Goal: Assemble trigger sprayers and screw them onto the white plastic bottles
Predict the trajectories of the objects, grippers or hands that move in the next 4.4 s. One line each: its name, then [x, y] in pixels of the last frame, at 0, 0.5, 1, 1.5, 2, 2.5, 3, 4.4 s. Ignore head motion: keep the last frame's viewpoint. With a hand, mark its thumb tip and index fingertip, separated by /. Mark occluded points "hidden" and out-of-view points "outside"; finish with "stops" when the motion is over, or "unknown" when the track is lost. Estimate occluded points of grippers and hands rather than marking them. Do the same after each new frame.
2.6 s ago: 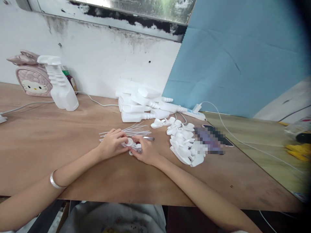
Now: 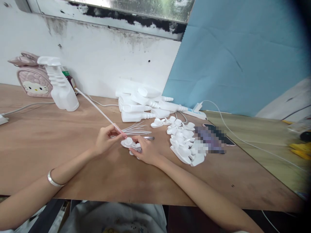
white trigger sprayer head: [131, 144] [131, 144] [131, 144] [132, 144] [132, 144] [132, 144] [132, 144] [135, 137]
thin white dip tube: [100, 110] [100, 111] [111, 112] [122, 111] [113, 111] [110, 114] [108, 119] [132, 117]
left hand: [126, 135]/[121, 136] [125, 135]/[122, 135] [128, 137]/[126, 137] [129, 137]/[127, 138] [129, 137]/[125, 139] [129, 138]/[125, 140] [130, 139]/[126, 141] [125, 116]/[127, 106]
right hand: [131, 149]/[131, 140] [131, 149]/[131, 141] [131, 149]/[131, 141] [131, 149]/[131, 141] [131, 148]/[131, 141] [131, 148]/[131, 140] [130, 148]/[131, 141] [138, 137]/[138, 132]

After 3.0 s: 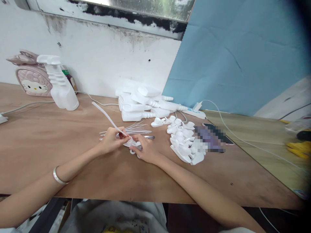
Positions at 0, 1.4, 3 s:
white trigger sprayer head: [133, 143] [136, 137] [150, 138]
thin white dip tube: [109, 118] [133, 117] [123, 113]
white plastic bottle: [133, 107] [133, 109] [76, 105]
left hand: [130, 138]/[126, 140] [126, 115]/[127, 105] [69, 102]/[71, 101]
right hand: [131, 147]/[131, 140] [139, 136]/[139, 132] [152, 135]/[150, 133]

